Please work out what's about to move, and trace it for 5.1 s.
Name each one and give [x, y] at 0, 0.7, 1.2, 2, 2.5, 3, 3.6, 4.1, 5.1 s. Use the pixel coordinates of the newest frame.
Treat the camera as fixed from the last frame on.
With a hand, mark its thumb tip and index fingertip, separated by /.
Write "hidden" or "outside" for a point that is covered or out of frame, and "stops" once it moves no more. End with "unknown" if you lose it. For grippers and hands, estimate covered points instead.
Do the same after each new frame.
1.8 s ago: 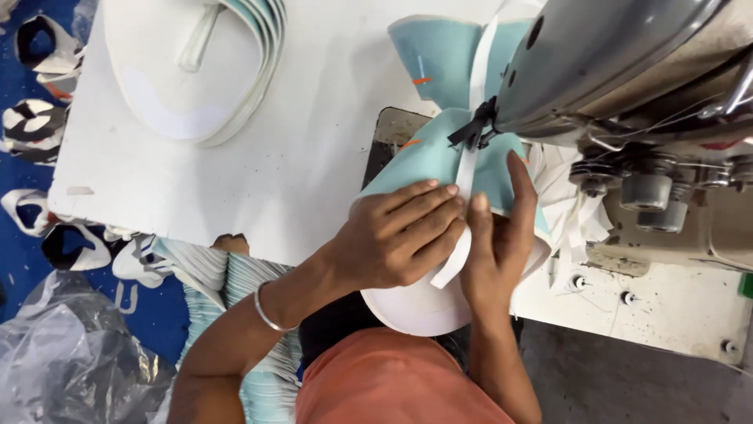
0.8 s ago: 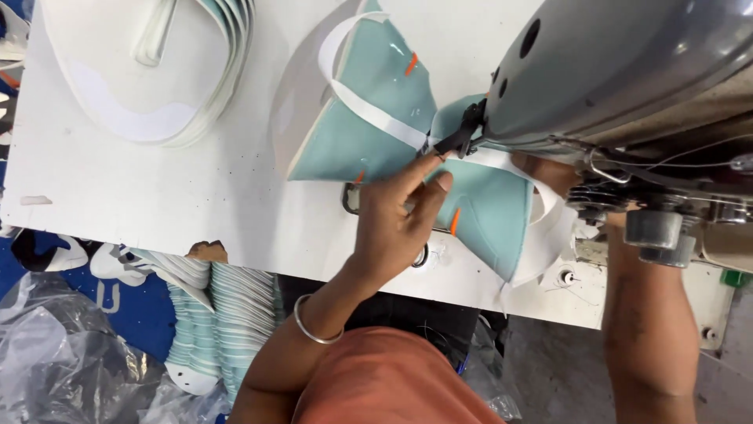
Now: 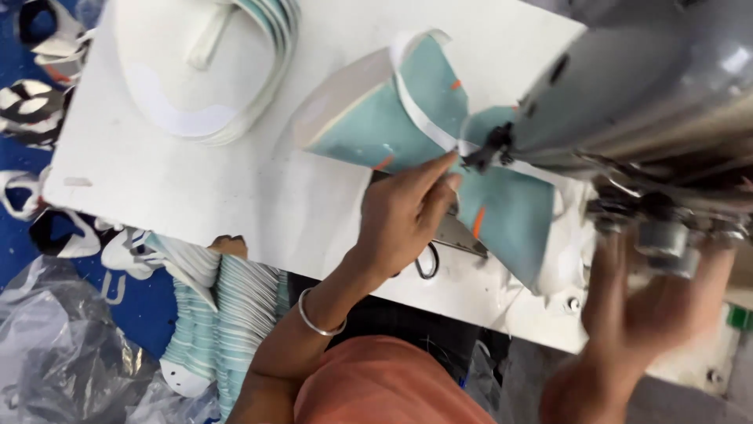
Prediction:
black scissors: [426, 257] [442, 276] [450, 232] [413, 232] stops
teal and white shoe upper: [382, 108] [387, 46] [382, 69] outside hidden hidden hidden hidden hidden
teal and white shoe upper: [513, 210] [519, 198] [519, 198] [519, 198] [524, 189] [493, 119] [482, 103] [474, 98] [474, 98]
teal and white shoe upper: [194, 65] [194, 65] [194, 65] [194, 65] [194, 65] [194, 65] [194, 65] [194, 65] [279, 220]
left hand: [459, 186]/[455, 156] [402, 133]/[399, 113] [385, 132]/[383, 113] [370, 153]/[361, 124] [485, 119]/[517, 104] [469, 173]/[477, 140] [462, 165]/[471, 134] [456, 178]/[467, 127] [332, 243]/[296, 207]
right hand: [607, 259]/[638, 247] [453, 314]/[423, 273] [454, 262]/[435, 220] [428, 281]/[438, 255] [527, 258]/[558, 223] [501, 189]/[511, 166] [507, 172]/[511, 146] [520, 178]/[543, 153] [587, 177]/[589, 177]

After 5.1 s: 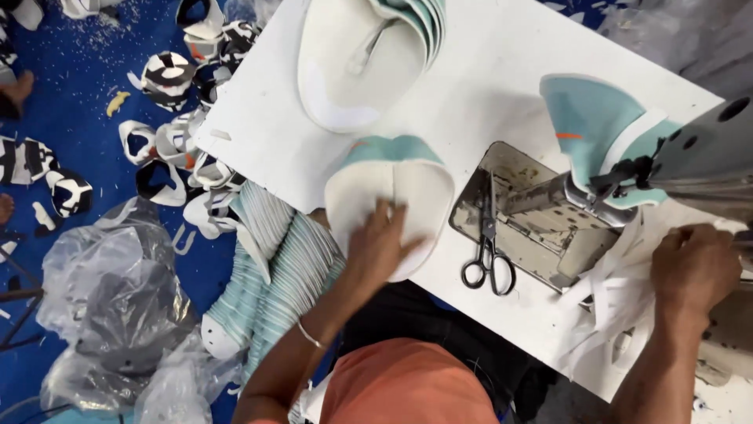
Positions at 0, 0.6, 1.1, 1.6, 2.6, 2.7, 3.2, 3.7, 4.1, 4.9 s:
teal and white shoe upper: [389, 203] [398, 234] [528, 376] [556, 325] [548, 328] [548, 328] [545, 330] [542, 325] [546, 306] [583, 222]
white fabric strip: hidden hidden hidden outside [539, 335] [539, 335] [535, 339] [532, 333] [536, 320] [572, 242]
left hand: [424, 238]/[399, 198] [401, 194]/[399, 180] [500, 336]/[517, 330] [532, 296]/[556, 288] [544, 306]/[557, 282] [544, 304]/[559, 278] [546, 312]/[557, 273] [543, 304]/[552, 279] [551, 289]/[556, 278] [594, 195]/[588, 183]
right hand: [681, 246]/[683, 247] [676, 255]/[682, 259] [693, 249]/[695, 243] outside/[700, 414] [550, 317]/[555, 309] [548, 317]/[556, 308] [545, 312]/[550, 311] [544, 302]/[545, 308] [554, 295]/[558, 290] [597, 199]/[618, 192]

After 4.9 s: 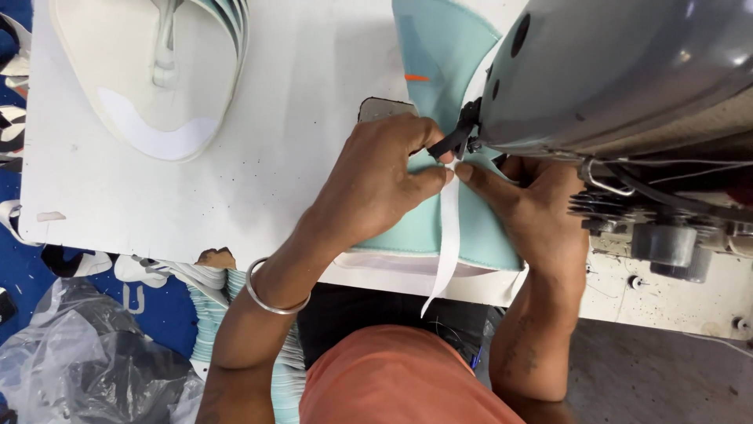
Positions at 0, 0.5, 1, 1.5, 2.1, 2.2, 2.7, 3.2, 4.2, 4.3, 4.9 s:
teal and white shoe upper: [441, 224] [439, 222] [444, 229] [429, 220] [429, 215] [432, 221] [430, 214] [438, 229] [516, 209] stops
white fabric strip: [448, 236] [446, 240] [459, 255] [465, 288] [465, 250] [452, 212] [463, 246] [458, 260] [518, 161] stops
left hand: [450, 173]/[440, 157] [451, 169]/[433, 152] [435, 274]/[470, 239] [452, 270]/[459, 253] [453, 249]/[458, 225] [450, 228]/[460, 203] [457, 255]/[461, 239] [451, 258]/[458, 237] [460, 184]/[457, 153] [460, 183]/[456, 154] [454, 181]/[453, 170]
right hand: [463, 166]/[484, 147] [469, 166]/[492, 162] [484, 258]/[484, 206] [505, 258]/[480, 192] [503, 244]/[482, 172] [507, 235]/[480, 168] [511, 237]/[485, 166] [506, 280]/[516, 224] [548, 158]/[571, 129] [547, 150]/[574, 119] [555, 155]/[606, 106]

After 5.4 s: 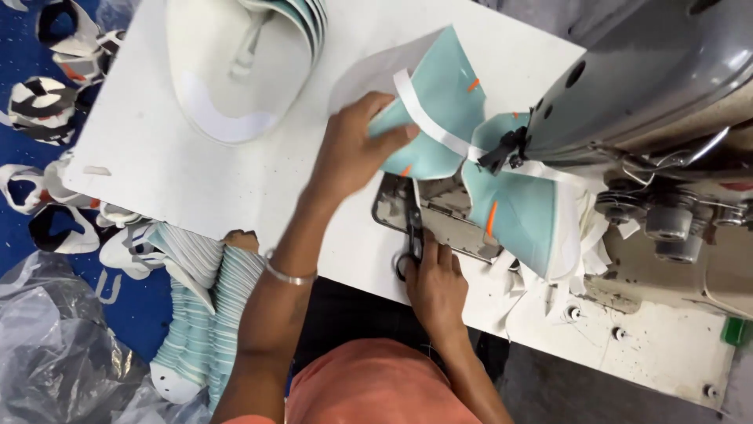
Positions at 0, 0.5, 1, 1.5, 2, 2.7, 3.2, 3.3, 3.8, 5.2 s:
black scissors: [412, 226] [466, 255] [429, 229] stops
teal and white shoe upper: [418, 108] [397, 95] [398, 28] hidden hidden hidden hidden hidden hidden hidden
teal and white shoe upper: [524, 206] [524, 206] [524, 206] [507, 150] [493, 124] [481, 114] stops
teal and white shoe upper: [238, 65] [238, 65] [238, 65] [238, 65] [238, 65] [238, 65] [215, 71] [234, 134] [309, 216] [452, 350]
left hand: [412, 126]/[392, 100] [412, 153]/[403, 129] [465, 96]/[451, 25] [482, 178]/[502, 137] [476, 174]/[491, 136] [319, 130]/[285, 86] [294, 159]/[259, 90] [321, 212]/[284, 149] [287, 153]/[258, 132] [449, 332]/[458, 279]
right hand: [410, 264]/[433, 230] [475, 310]/[446, 256] [423, 262]/[437, 227] [495, 225]/[512, 197] [510, 215]/[506, 179] [506, 264]/[537, 241] [564, 258]/[563, 239] [563, 256]/[559, 236] [607, 244]/[606, 240] [465, 330]/[466, 314]

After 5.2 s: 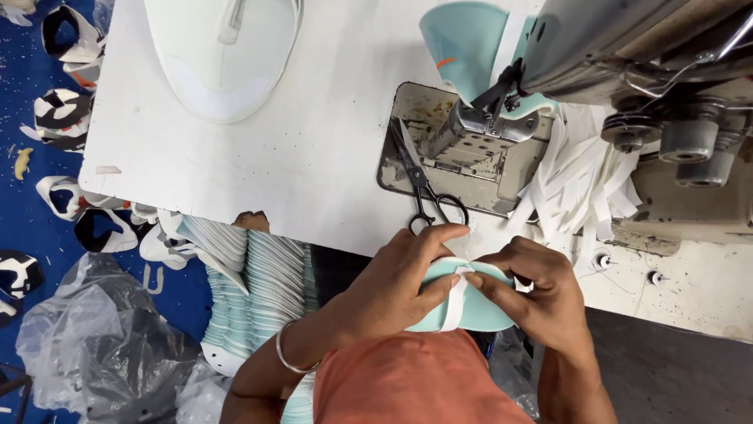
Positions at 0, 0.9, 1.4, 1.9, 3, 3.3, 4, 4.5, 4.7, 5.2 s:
teal and white shoe upper: [459, 300] [465, 298] [465, 246] [475, 164] [465, 169] [465, 160] [465, 167] [471, 182] [466, 177] [516, 196]
white fabric strip: [455, 302] [458, 302] [455, 251] [470, 165] [472, 168] [474, 149] [485, 168] [486, 195] [474, 179] [511, 141]
left hand: [457, 284]/[463, 229] [465, 272]/[464, 231] [464, 213]/[465, 198] [474, 121]/[469, 102] [454, 174]/[483, 160] [460, 178]/[474, 162] [472, 168]/[473, 154] [471, 189]/[480, 168] [463, 197]/[471, 182] [477, 134]/[481, 101]
right hand: [476, 281]/[477, 265] [476, 264]/[477, 272] [478, 215]/[485, 214] [482, 120]/[503, 101] [500, 198]/[496, 134] [510, 199]/[497, 132] [506, 175]/[497, 114] [506, 198]/[528, 161] [489, 162]/[519, 126] [526, 153]/[542, 119]

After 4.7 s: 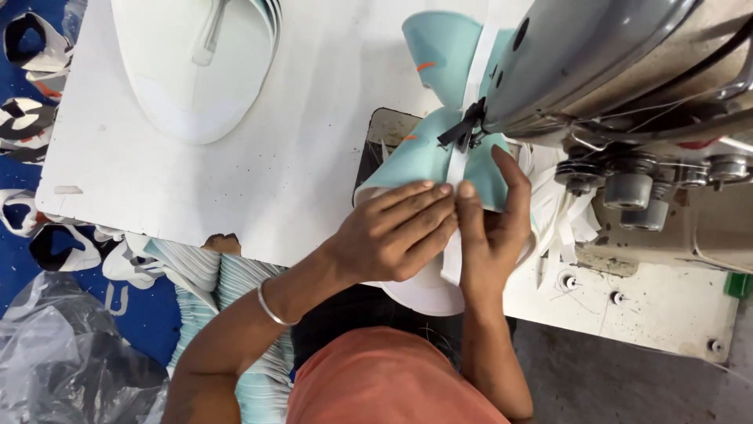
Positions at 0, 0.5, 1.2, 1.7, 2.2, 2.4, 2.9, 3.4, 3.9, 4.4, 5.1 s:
black scissors: [393, 141] [393, 141] [393, 141] [393, 141] [403, 274] [438, 246] [438, 235] [425, 204] stops
teal and white shoe upper: [456, 57] [456, 57] [456, 57] [456, 57] [342, 58] [353, 54] [364, 45] [367, 3] stops
teal and white shoe upper: [447, 203] [495, 221] [500, 185] [502, 183] [502, 183] [502, 183] [502, 183] [494, 176] [461, 107] [451, 87] [443, 77]
white fabric strip: [482, 57] [482, 57] [482, 57] [482, 57] [396, 118] [408, 120] [413, 100] hidden hidden hidden hidden
white fabric strip: [454, 206] [490, 168] [506, 137] [523, 144] [523, 144] [523, 144] [523, 144] [519, 135] [465, 145] hidden hidden
left hand: [444, 223]/[452, 208] [458, 160]/[461, 128] [467, 160]/[463, 136] [373, 108]/[329, 86] [367, 120]/[360, 106] [377, 126]/[371, 113] [376, 94]/[370, 72] [451, 108]/[472, 63] [458, 156]/[455, 132] [454, 149]/[455, 110] [241, 114]/[200, 50]
right hand: [469, 188]/[497, 153] [504, 178]/[520, 146] [553, 131]/[561, 116] [441, 254]/[456, 231] [438, 292]/[418, 250] [465, 276]/[426, 227] [426, 268]/[412, 222] [438, 248]/[461, 225] [510, 179]/[525, 149] [489, 195]/[484, 137] [568, 185]/[574, 186]

